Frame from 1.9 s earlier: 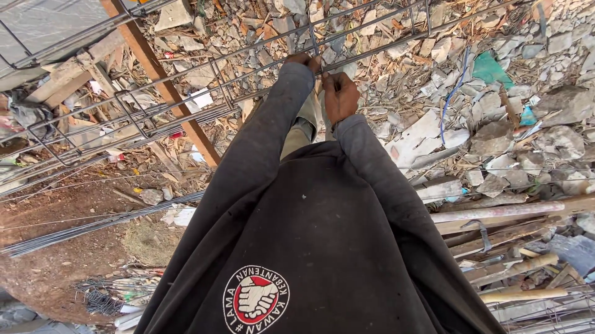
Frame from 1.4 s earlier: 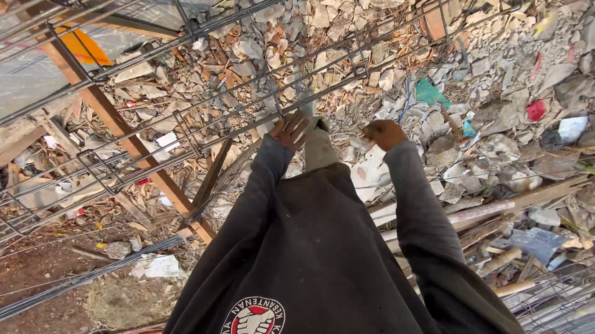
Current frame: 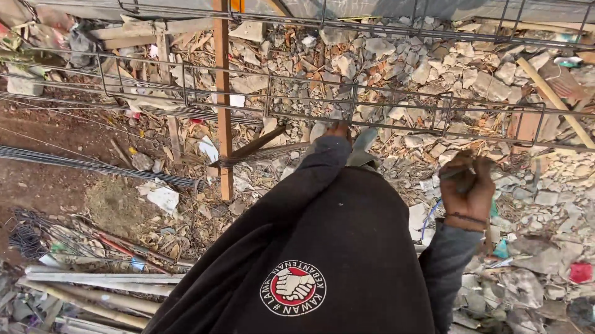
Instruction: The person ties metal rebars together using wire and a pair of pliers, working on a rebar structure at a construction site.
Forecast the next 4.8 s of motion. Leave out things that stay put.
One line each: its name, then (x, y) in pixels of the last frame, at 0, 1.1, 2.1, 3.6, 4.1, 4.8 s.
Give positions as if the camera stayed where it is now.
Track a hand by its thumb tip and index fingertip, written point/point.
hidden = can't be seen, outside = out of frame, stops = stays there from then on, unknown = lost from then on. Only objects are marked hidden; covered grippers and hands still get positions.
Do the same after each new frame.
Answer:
metal tying pliers: (464, 171) (362, 156) (356, 163) (361, 165) (365, 164) (364, 156)
left hand: (349, 134)/(346, 127) (347, 143)/(350, 134) (324, 129)/(331, 146) (371, 131)/(373, 146) (374, 136)/(376, 153) (369, 142)/(372, 155)
right hand: (482, 159)/(486, 162) (350, 169)/(358, 148) (362, 157)/(342, 165) (356, 173)/(356, 178) (367, 170)/(347, 187) (355, 174)/(359, 170)

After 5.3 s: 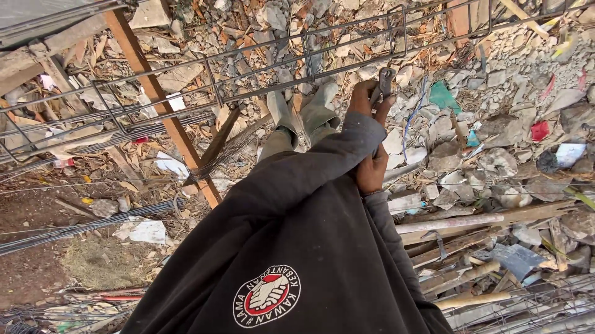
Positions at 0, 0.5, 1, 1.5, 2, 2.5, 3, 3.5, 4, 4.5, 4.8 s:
metal tying pliers: (380, 93) (430, 149) (448, 83) outside outside stops
left hand: (384, 97)/(373, 85) (441, 160)/(458, 147) (292, 67)/(288, 62) (289, 45)/(284, 44) (286, 39)/(284, 34) (274, 16)/(286, 19) (283, 43)/(285, 31) (307, 15)/(292, 35) (301, 31)/(289, 50) (305, 25)/(298, 45) (305, 32)/(299, 46)
right hand: (365, 142)/(361, 139) (412, 144)/(427, 129) (475, 69)/(467, 60) outside (367, 47)/(361, 40) (288, 26)/(282, 30) (328, 56)/(324, 62) (309, 51)/(301, 55) (307, 44)/(306, 42) (310, 30)/(314, 35) (327, 10)/(313, 25)

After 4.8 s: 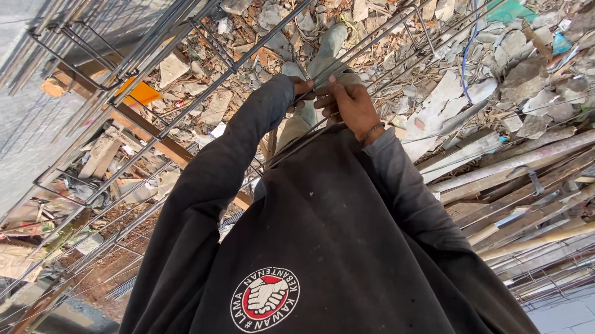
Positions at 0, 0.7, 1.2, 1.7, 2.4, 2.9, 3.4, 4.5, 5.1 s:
metal tying pliers: outside outside outside outside outside outside outside outside (330, 61)
left hand: (313, 83)/(312, 93) (313, 82)/(312, 93) (311, 81)/(308, 91) (304, 81)/(310, 88) (308, 79)/(306, 88) (310, 83)/(309, 82) (307, 85)/(302, 77) (304, 96)/(305, 88) (317, 83)/(301, 85)
right hand: (329, 82)/(319, 96) (309, 60)/(313, 56) (332, 90)/(334, 90) (318, 80)/(324, 77) (316, 97)/(318, 76) (316, 91)/(314, 82) (297, 84)/(292, 65) outside (347, 73)/(309, 78)

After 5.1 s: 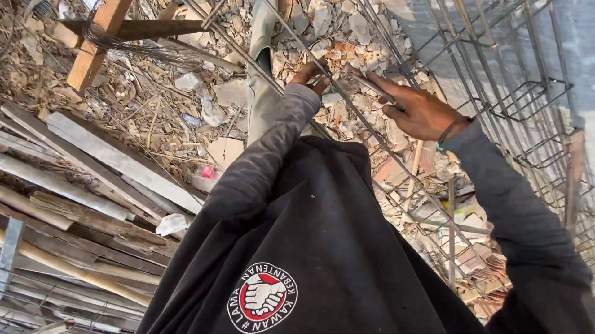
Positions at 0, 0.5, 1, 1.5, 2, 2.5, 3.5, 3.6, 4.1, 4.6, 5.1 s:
metal tying pliers: (379, 91) (354, 48) (350, 38) (347, 58) (359, 98) (365, 80) (354, 80) (354, 80) (365, 73) (366, 73) (352, 64)
left hand: (329, 80)/(325, 62) (333, 77)/(331, 73) (331, 78)/(328, 72) (329, 77)/(328, 70) (328, 69)/(334, 62) (333, 64)/(338, 66) (333, 63)/(335, 67) (333, 63)/(334, 67) (339, 61)/(341, 65) (337, 60)/(337, 63) (337, 62)/(335, 65)
right hand: (383, 110)/(371, 74) (394, 38)/(352, 45) (373, 28)/(341, 47) (379, 51)/(350, 54) (358, 92)/(362, 107) (382, 95)/(390, 66) (370, 90)/(383, 71) (367, 91)/(381, 75) (397, 88)/(399, 59) (395, 74)/(408, 62) (402, 59)/(380, 39)

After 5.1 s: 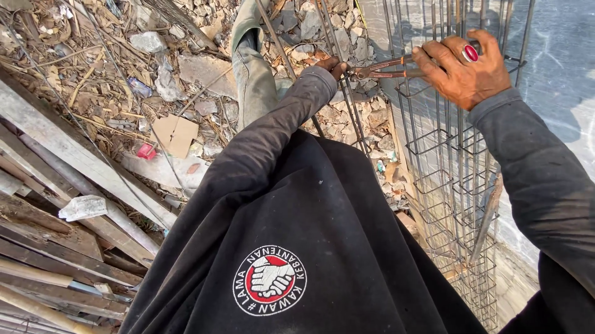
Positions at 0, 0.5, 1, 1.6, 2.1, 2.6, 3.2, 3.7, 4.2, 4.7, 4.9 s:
metal tying pliers: (396, 68) (406, 91) (403, 81) (402, 85) (399, 92) (406, 108) (406, 102) (397, 94) (400, 108) (398, 110) (399, 115)
left hand: (344, 66)/(339, 70) (387, 100)/(379, 104) (398, 65)/(414, 78) (397, 63)/(411, 77) (391, 66)/(410, 82) (393, 82)/(403, 97) (399, 83)/(409, 91) (399, 81)/(405, 98) (396, 82)/(410, 105) (400, 88)/(401, 112) (405, 99)/(396, 119)
right hand: (429, 77)/(421, 53) (414, 79)/(421, 110) (429, 107)/(430, 73) (424, 109)/(443, 92) (420, 106)/(428, 92) (431, 122)/(435, 107) (428, 116)/(429, 96) (409, 117)/(417, 122) (414, 113)/(418, 131) (404, 134)/(429, 114) (413, 121)/(434, 125)

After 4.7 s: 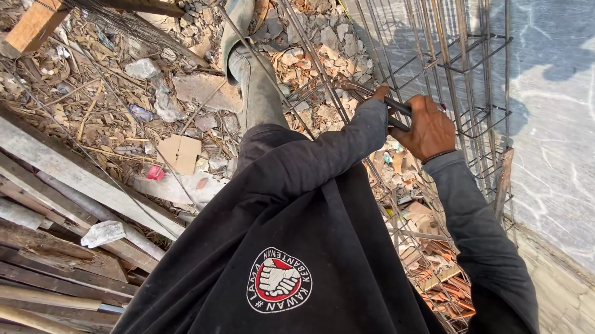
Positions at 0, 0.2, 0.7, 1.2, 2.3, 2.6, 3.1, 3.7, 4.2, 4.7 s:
metal tying pliers: (383, 105) (385, 110) (383, 102) (357, 131) (368, 83) (367, 81) (363, 85) (379, 99) (366, 153) (384, 108)
left hand: (384, 82)/(388, 105) (388, 93)/(384, 113) (371, 96)/(366, 90) (347, 76)/(349, 78) (352, 82)/(357, 79) (353, 82)/(359, 80) (353, 78)/(359, 79) (374, 71)/(379, 91) (400, 183)/(421, 147) (311, 127)/(310, 115)
right hand: (389, 129)/(411, 107) (397, 116)/(418, 117) (380, 127)/(378, 129) (376, 160)/(372, 161) (389, 106)/(384, 83) (392, 97)/(383, 82) (391, 95)/(394, 70) (401, 112)/(405, 86) (413, 156)/(412, 151) (444, 135)/(458, 135)

